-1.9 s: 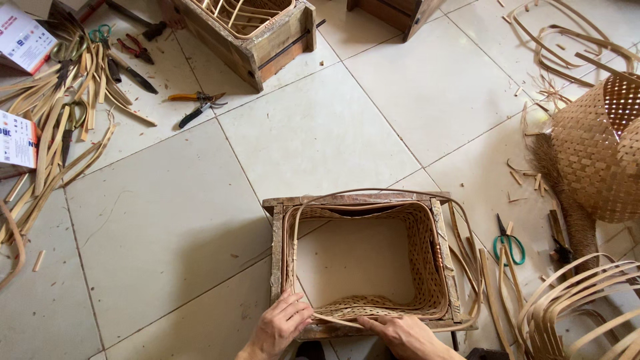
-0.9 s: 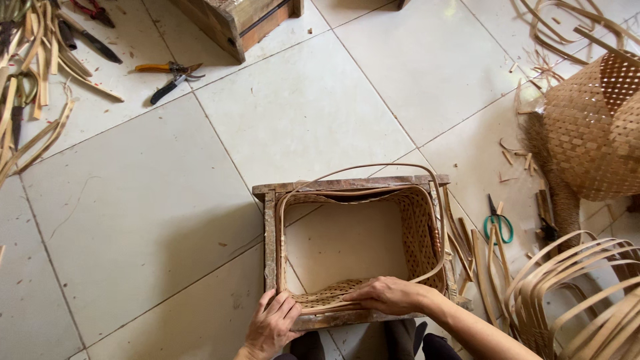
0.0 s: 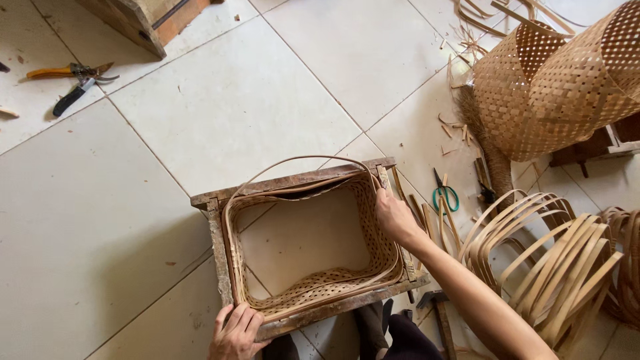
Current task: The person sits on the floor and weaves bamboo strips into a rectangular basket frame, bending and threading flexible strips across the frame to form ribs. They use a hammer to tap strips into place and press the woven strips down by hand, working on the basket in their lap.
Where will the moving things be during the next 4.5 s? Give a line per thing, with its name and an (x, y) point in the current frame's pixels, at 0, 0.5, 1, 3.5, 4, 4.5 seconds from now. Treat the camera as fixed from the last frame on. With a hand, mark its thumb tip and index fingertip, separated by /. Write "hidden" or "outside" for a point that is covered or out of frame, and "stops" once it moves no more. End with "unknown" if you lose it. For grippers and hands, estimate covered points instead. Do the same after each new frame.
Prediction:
bamboo rim hoop: (312, 235) (312, 235) (313, 240) hidden hidden (308, 253)
right hand: (384, 198)/(384, 201) (395, 286)/(384, 256) (400, 287)/(392, 274) outside (282, 317)/(292, 308) (287, 248)/(278, 237)

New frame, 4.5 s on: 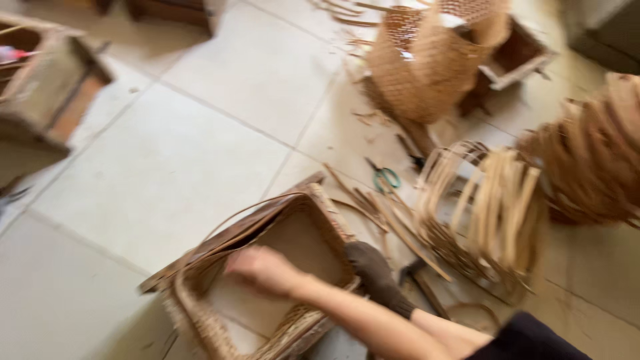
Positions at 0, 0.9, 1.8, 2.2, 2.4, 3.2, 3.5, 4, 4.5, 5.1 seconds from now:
bamboo rim hoop: (262, 275) (271, 272) (270, 273) (271, 274) (274, 273) (267, 283) (267, 283) (273, 284) (276, 276) (280, 261)
right hand: (241, 279)/(229, 272) (250, 234)/(246, 231) (258, 239)/(252, 235) (302, 218)/(296, 206) (339, 225)/(343, 211) (341, 216)/(338, 214) (335, 214)/(338, 215) (372, 242)/(370, 231) (363, 297)/(354, 276) (286, 325)/(291, 314)

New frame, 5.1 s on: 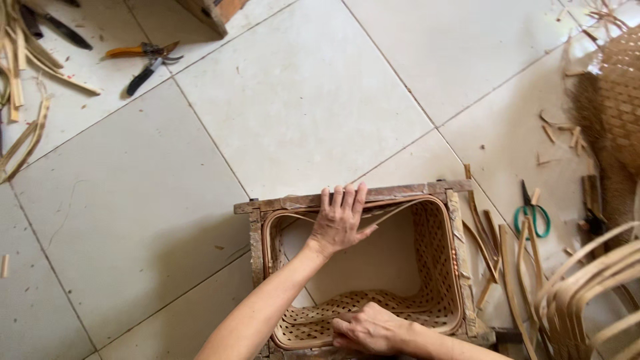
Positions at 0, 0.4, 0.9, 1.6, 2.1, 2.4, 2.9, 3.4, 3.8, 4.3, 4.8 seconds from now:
left hand: (377, 225)/(359, 183) (373, 221)/(356, 183) (375, 217)/(357, 184) (377, 216)/(358, 190) (383, 213)/(357, 193) (379, 227)/(363, 195) (380, 330)/(381, 320) (378, 353)/(375, 307) (279, 329)/(275, 328) (291, 332)/(283, 329) (371, 339)/(371, 309)
right hand: (337, 344)/(346, 332) (333, 333)/(344, 322) (333, 337)/(339, 324) (336, 336)/(341, 322) (338, 334)/(340, 321) (358, 333)/(355, 316) (445, 326)/(458, 319) (306, 278)/(304, 270) (330, 323)/(331, 315) (340, 325)/(335, 316) (263, 274)/(277, 272)

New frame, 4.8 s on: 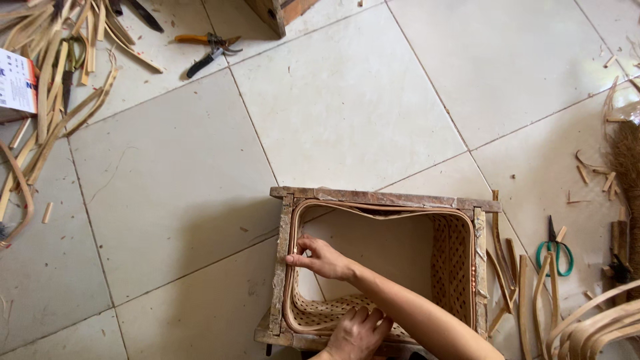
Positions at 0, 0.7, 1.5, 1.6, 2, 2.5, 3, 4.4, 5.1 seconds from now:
bamboo rim hoop: (380, 272) (379, 268) (378, 269) (379, 269) (380, 274) (380, 275) (380, 277) (376, 287) (350, 203)
wooden mold with woven basket: (380, 272) (380, 272) (380, 272) (380, 272) (380, 272) (380, 272) (380, 272) (366, 281) (346, 205)
thin bamboo rib strip: hidden hidden hidden hidden hidden hidden hidden outside (549, 348)
left hand: (379, 345)/(383, 315) (385, 337)/(386, 318) (386, 340)/(386, 323) (387, 342)/(384, 327) (389, 316)/(387, 300) (410, 223)/(389, 196) (410, 223)/(391, 199) outside/(374, 325) (356, 312)/(371, 270)
right hand: (287, 260)/(298, 262) (290, 258)/(295, 261) (291, 256)/(297, 260) (291, 257)/(295, 261) (290, 262)/(296, 255) (297, 271)/(294, 248) (296, 275)/(293, 268) outside/(423, 341) outside

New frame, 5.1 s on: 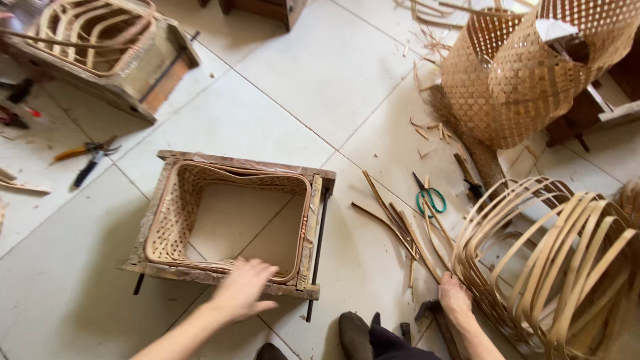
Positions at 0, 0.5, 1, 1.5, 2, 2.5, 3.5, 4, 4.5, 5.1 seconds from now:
bamboo rim hoop: (230, 220) (246, 252) (269, 291) (262, 292) stops
wooden mold with woven basket: (234, 224) (248, 256) (271, 293) (261, 294) stops
thin bamboo rib strip: (428, 260) (437, 255) (374, 230) (264, 276) (274, 270) (270, 259) (279, 254) (291, 255) stops
short bamboo strip: hidden hidden hidden hidden hidden hidden hidden hidden (341, 207) (370, 195)
left hand: (270, 306)/(272, 266) (315, 345)/(296, 311) (329, 352)/(321, 342) (322, 300)/(322, 292) (325, 294)/(326, 290) (315, 283)/(307, 270) (322, 268)/(320, 262) (190, 249)/(207, 253) (190, 253)/(206, 257) (199, 255)/(208, 257)
right hand: (435, 276)/(444, 271) (438, 245)/(426, 228) (358, 201)/(351, 180) (212, 230)/(225, 224) (209, 228)/(226, 223) (215, 229)/(217, 224) (228, 224)/(225, 222) (178, 240)/(186, 247) (176, 240)/(191, 240) (353, 180)/(350, 175)

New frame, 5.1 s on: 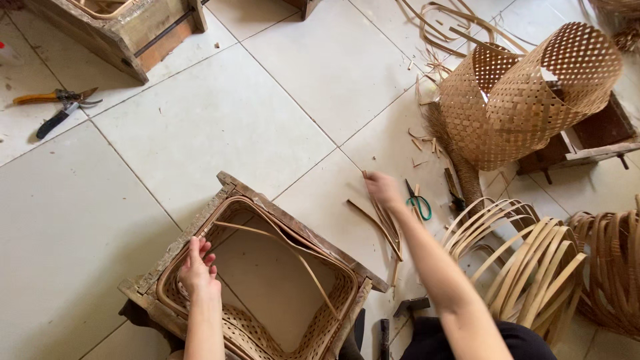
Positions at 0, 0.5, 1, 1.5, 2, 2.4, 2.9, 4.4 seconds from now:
bamboo rim hoop: (258, 283) (258, 283) (258, 283) (258, 283) (258, 283) (258, 283) (258, 283) (266, 230)
wooden mold with woven basket: (256, 283) (256, 283) (256, 283) (256, 283) (256, 283) (256, 283) (256, 283) (266, 234)
short bamboo strip: (378, 200) (400, 159) (364, 244) hidden hidden hidden hidden hidden
wide bamboo rib strip: hidden hidden hidden (397, 188) (277, 282) (251, 301) (261, 287) (267, 245)
left hand: (195, 236)/(203, 240) (276, 265)/(275, 258) (335, 332)/(331, 320) (318, 350)/(317, 340) (321, 317)/(315, 297) (309, 322)/(308, 314) (296, 302)/(298, 298) (179, 321)/(168, 293)
right hand: (361, 183)/(358, 178) (392, 166)/(398, 163) (407, 201)/(410, 197) (388, 177)/(388, 173) (252, 236)/(255, 235) (211, 259)/(221, 252) (212, 241)/(218, 239) (327, 321)/(308, 290)

